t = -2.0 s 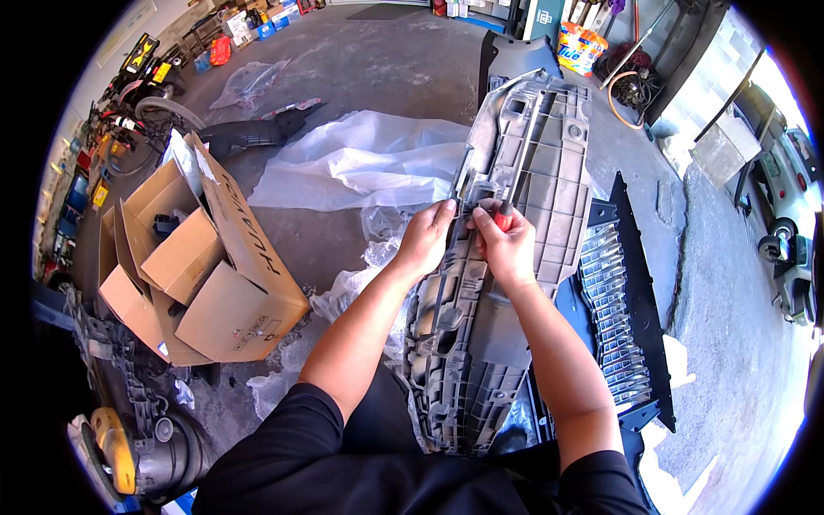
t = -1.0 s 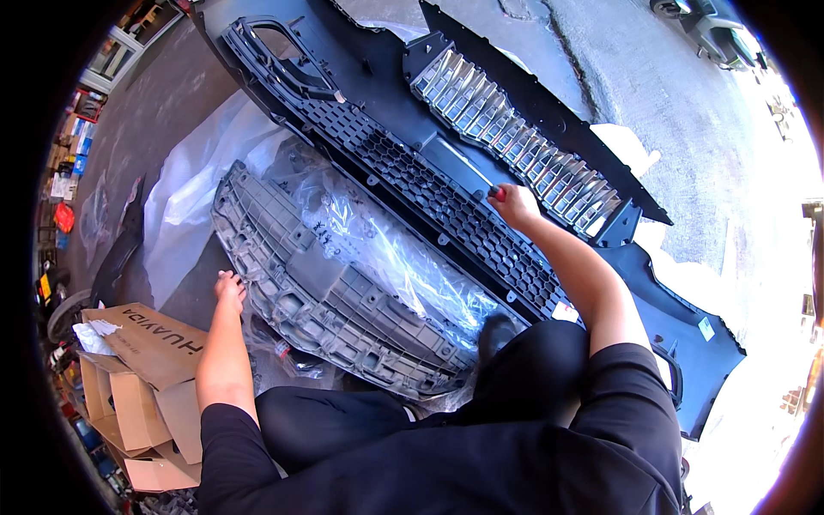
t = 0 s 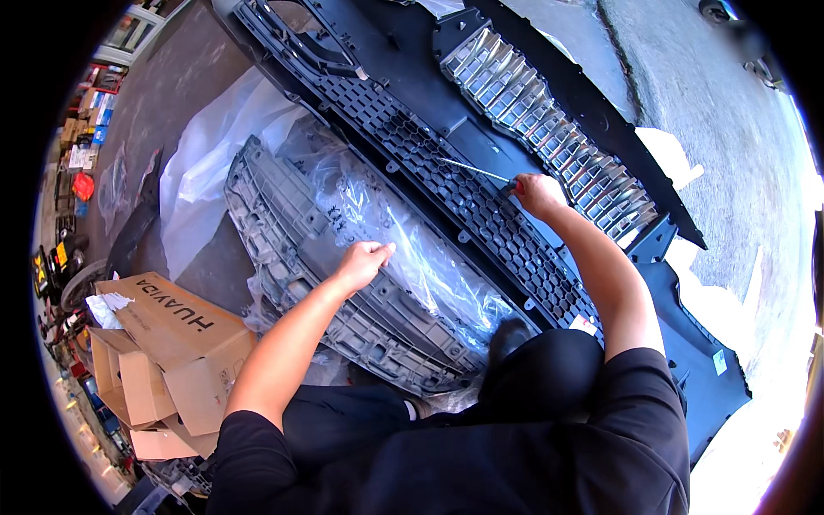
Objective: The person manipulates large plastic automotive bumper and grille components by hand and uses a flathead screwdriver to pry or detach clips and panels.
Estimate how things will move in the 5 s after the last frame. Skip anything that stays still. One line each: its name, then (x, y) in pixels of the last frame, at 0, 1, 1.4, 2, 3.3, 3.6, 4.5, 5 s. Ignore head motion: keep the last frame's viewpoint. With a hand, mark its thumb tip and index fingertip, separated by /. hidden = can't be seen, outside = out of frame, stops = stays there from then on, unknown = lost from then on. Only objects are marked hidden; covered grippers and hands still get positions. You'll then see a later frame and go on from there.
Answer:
red-handled screwdriver: (497, 179) (492, 178) (495, 169) (550, 164) (532, 182) (531, 184) (533, 181) (538, 182)
left hand: (391, 245)/(381, 263) (338, 214)/(333, 235) (321, 211)/(318, 233) (370, 333)/(379, 338) (366, 306)/(364, 307) (365, 294)/(364, 296) (354, 280)/(355, 283) (354, 276)/(354, 278)
right hand: (516, 193)/(520, 189) (516, 194)/(517, 191) (507, 192)/(516, 188) (574, 168)/(571, 152) (546, 175)/(551, 175) (553, 180)/(553, 173) (543, 168)/(552, 181) (542, 180)/(557, 188)

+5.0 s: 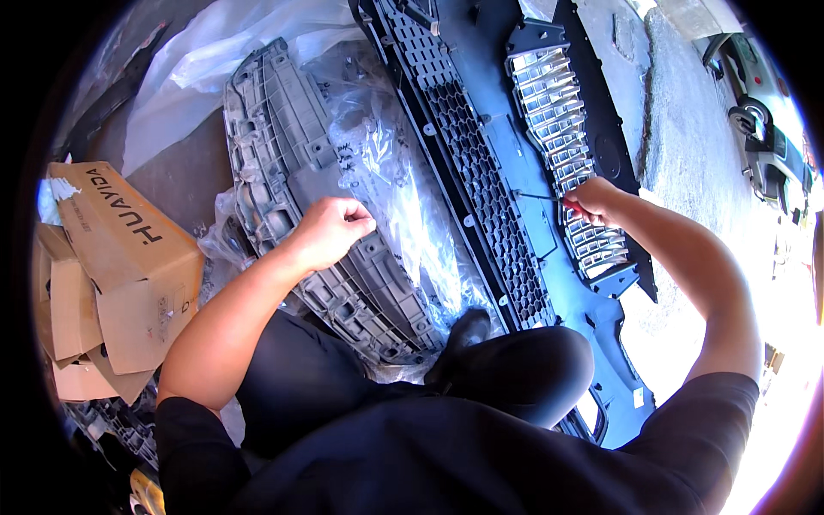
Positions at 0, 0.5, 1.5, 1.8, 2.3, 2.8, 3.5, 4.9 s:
left hand: (372, 227)/(367, 229) (365, 250)/(372, 252) (269, 179)/(261, 175) (250, 164)/(248, 159) (228, 157)/(225, 147) (241, 155)/(242, 146) (244, 157)/(246, 150) (327, 189)/(325, 183)
right hand: (561, 200)/(570, 211) (571, 203)/(573, 201) (583, 207)/(574, 196) (567, 199)/(572, 203) (569, 204)/(573, 204) (569, 207)/(571, 208) (562, 206)/(564, 207) (573, 217)/(571, 210)

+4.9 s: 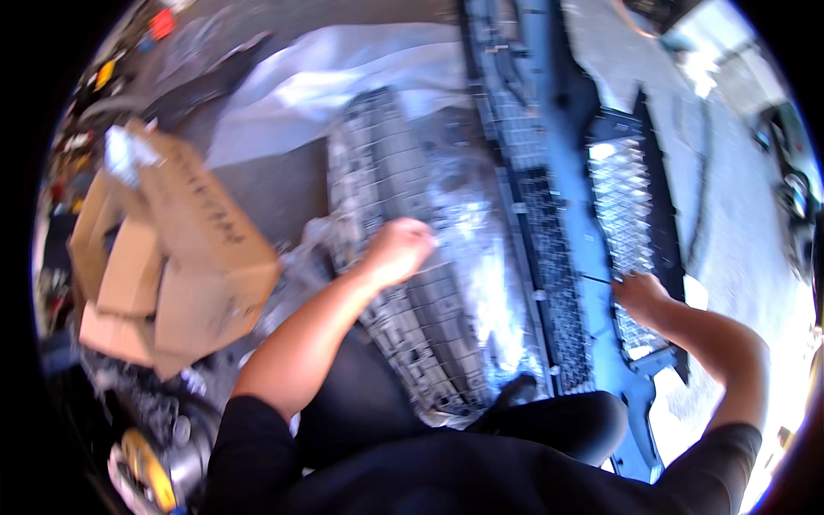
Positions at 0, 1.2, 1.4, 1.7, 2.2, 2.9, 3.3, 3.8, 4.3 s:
red-handled screwdriver: (610, 282) (615, 287) (611, 283) (615, 288) (609, 282) (609, 281) (635, 266) (455, 331) (453, 338)
left hand: (431, 247)/(427, 239) (455, 286)/(450, 264) (456, 285)/(451, 264) (453, 281)/(447, 260) (440, 277)/(436, 259) (446, 271)/(442, 253) (342, 242)/(333, 239) (380, 318)/(384, 318) (382, 318)/(384, 315)
right hand: (627, 302)/(626, 295) (621, 289)/(622, 293) (630, 294)/(625, 283) (619, 289)/(621, 294) (617, 283)/(624, 293) (620, 284)/(622, 283) (632, 274)/(632, 265) (478, 337)/(481, 327) (472, 342)/(473, 329)

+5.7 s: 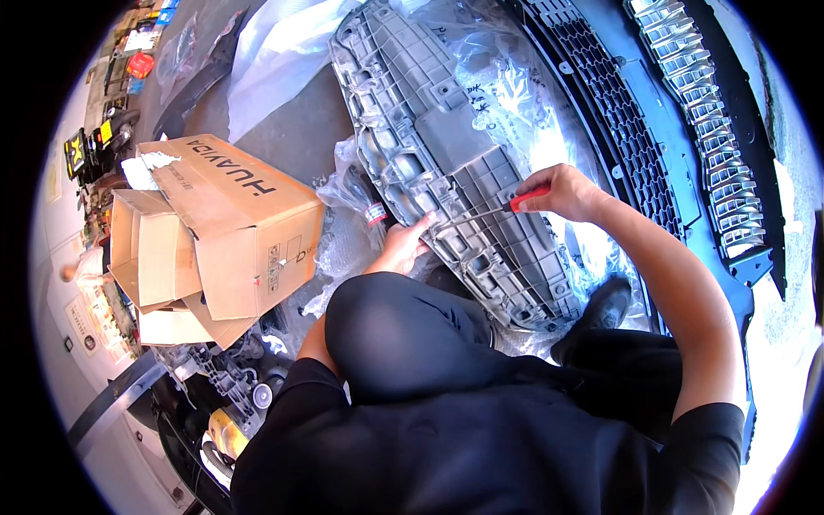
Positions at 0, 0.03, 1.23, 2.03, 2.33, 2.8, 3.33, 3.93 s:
left hand: (432, 216)/(431, 216) (432, 217)/(432, 217) (430, 220)/(433, 218) (430, 219)/(434, 218) (432, 221)/(434, 218) (427, 224)/(438, 222) (425, 224)/(435, 223) (422, 235)/(435, 231)
right hand: (524, 207)/(525, 194) (522, 208)/(523, 195) (514, 206)/(515, 197) (507, 208)/(511, 197) (506, 216)/(521, 206) (500, 210)/(521, 216) (502, 218)/(523, 209) (501, 213)/(525, 220)

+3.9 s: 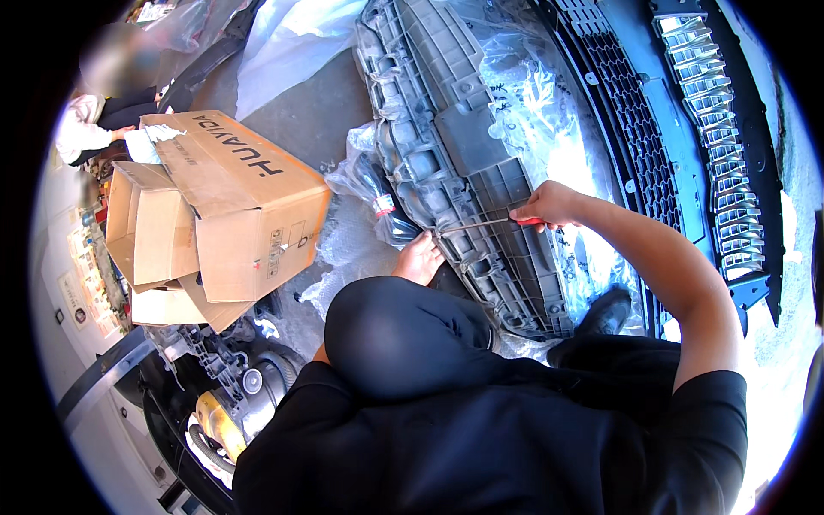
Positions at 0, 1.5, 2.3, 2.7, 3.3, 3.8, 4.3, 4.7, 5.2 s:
right hand: (513, 216)/(536, 225) (511, 223)/(524, 210) (519, 195)/(530, 194) (519, 194)/(530, 189) (524, 194)/(537, 189) (524, 197)/(533, 198) (524, 200)/(534, 204) (526, 208)/(530, 196) (521, 216)/(521, 200)

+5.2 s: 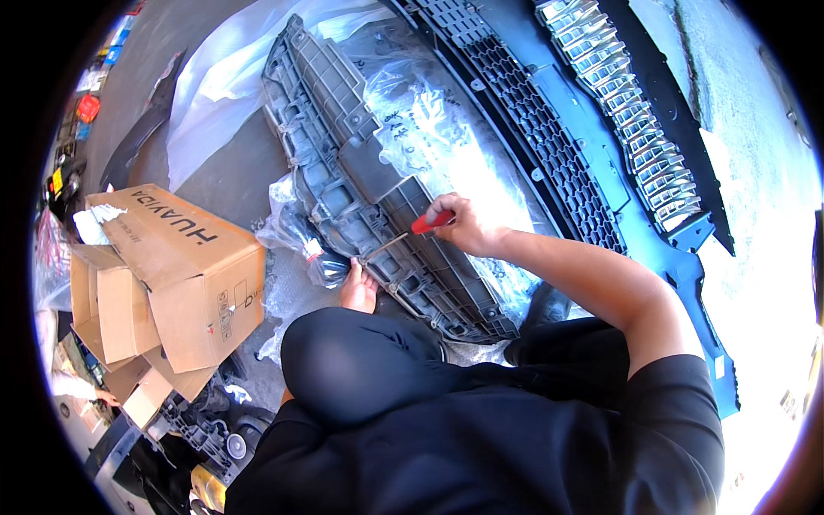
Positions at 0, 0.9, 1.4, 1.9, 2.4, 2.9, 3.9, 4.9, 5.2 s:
red-handled screwdriver: (408, 233) (416, 232) (418, 228) (423, 225) (423, 224) (423, 225) (591, 224) (629, 206) (625, 200)
left hand: (352, 261)/(365, 256) (354, 257)/(367, 257) (362, 274)/(356, 269) (370, 264)/(361, 263) (369, 258)/(356, 258) (368, 259)/(365, 253) (496, 191)/(497, 195) (542, 143)/(535, 139) (534, 144)/(529, 134)
right hand: (433, 231)/(431, 216) (442, 225)/(449, 218) (454, 219)/(448, 202) (457, 215)/(453, 201) (458, 215)/(455, 203) (453, 218)/(449, 207) (631, 237)/(625, 229) (651, 239)/(655, 230) (652, 234)/(657, 223)

